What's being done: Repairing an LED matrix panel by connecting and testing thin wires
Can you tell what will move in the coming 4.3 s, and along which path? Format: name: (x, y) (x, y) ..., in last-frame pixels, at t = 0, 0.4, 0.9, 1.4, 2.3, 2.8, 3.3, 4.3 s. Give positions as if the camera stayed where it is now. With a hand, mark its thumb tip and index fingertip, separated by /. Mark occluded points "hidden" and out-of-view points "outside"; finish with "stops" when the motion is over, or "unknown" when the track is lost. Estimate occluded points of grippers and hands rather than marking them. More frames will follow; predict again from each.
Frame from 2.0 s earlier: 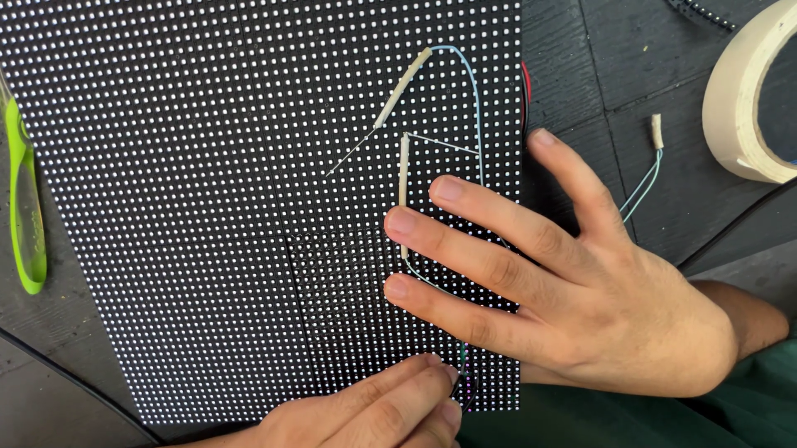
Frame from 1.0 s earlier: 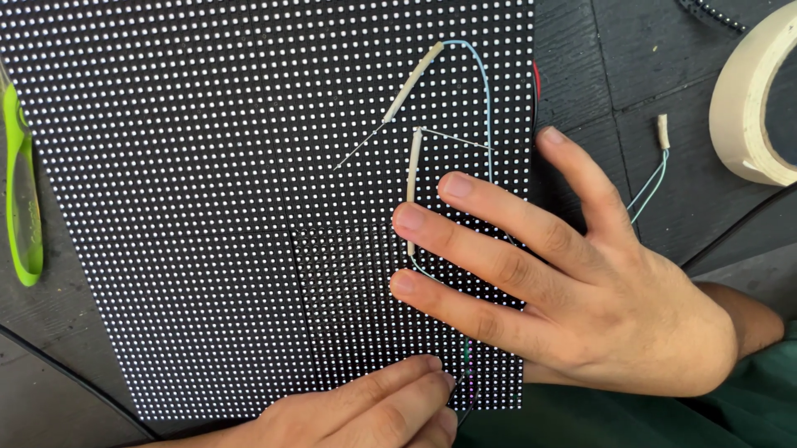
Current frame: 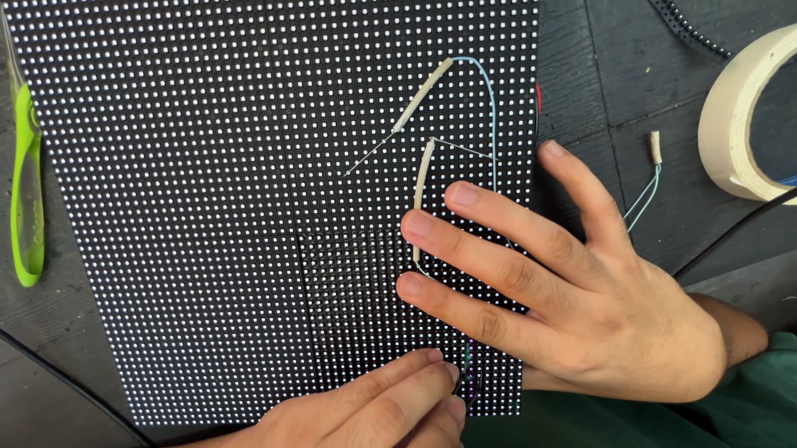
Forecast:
left hand: (427, 400)/(454, 393) (431, 399)/(456, 392) (435, 408)/(457, 392) (445, 413)/(460, 386) (437, 409)/(458, 390) (433, 409)/(455, 393) (438, 416)/(452, 392) (429, 401)/(453, 394)
right hand: (507, 285)/(402, 278) (512, 282)/(402, 278) (522, 277)/(399, 278) (522, 277)/(402, 278) (523, 273)/(400, 279) (519, 284)/(400, 281) (520, 282)/(397, 283) (515, 270)/(399, 277)

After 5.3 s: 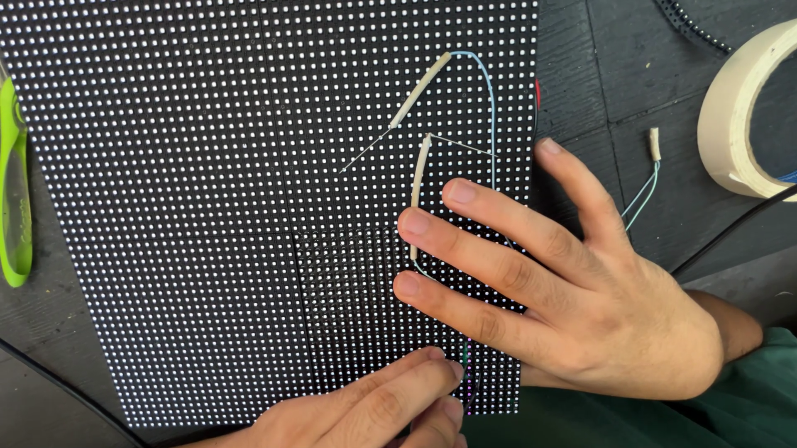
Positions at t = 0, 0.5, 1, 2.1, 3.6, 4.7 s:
right hand: (502, 277)/(400, 273) (493, 277)/(402, 273) (493, 275)/(399, 274) (491, 278)/(396, 274) (483, 278)/(396, 275) (478, 278)/(394, 275)

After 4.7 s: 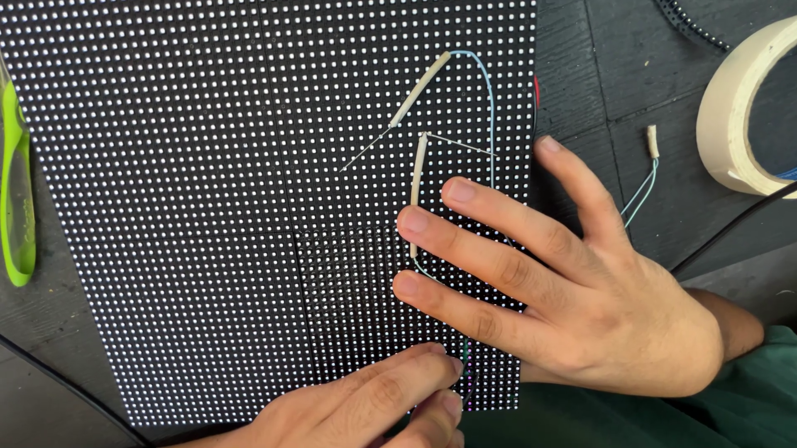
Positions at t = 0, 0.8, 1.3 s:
right hand: (484, 275)/(400, 272) (500, 272)/(402, 276) (497, 278)/(401, 278)

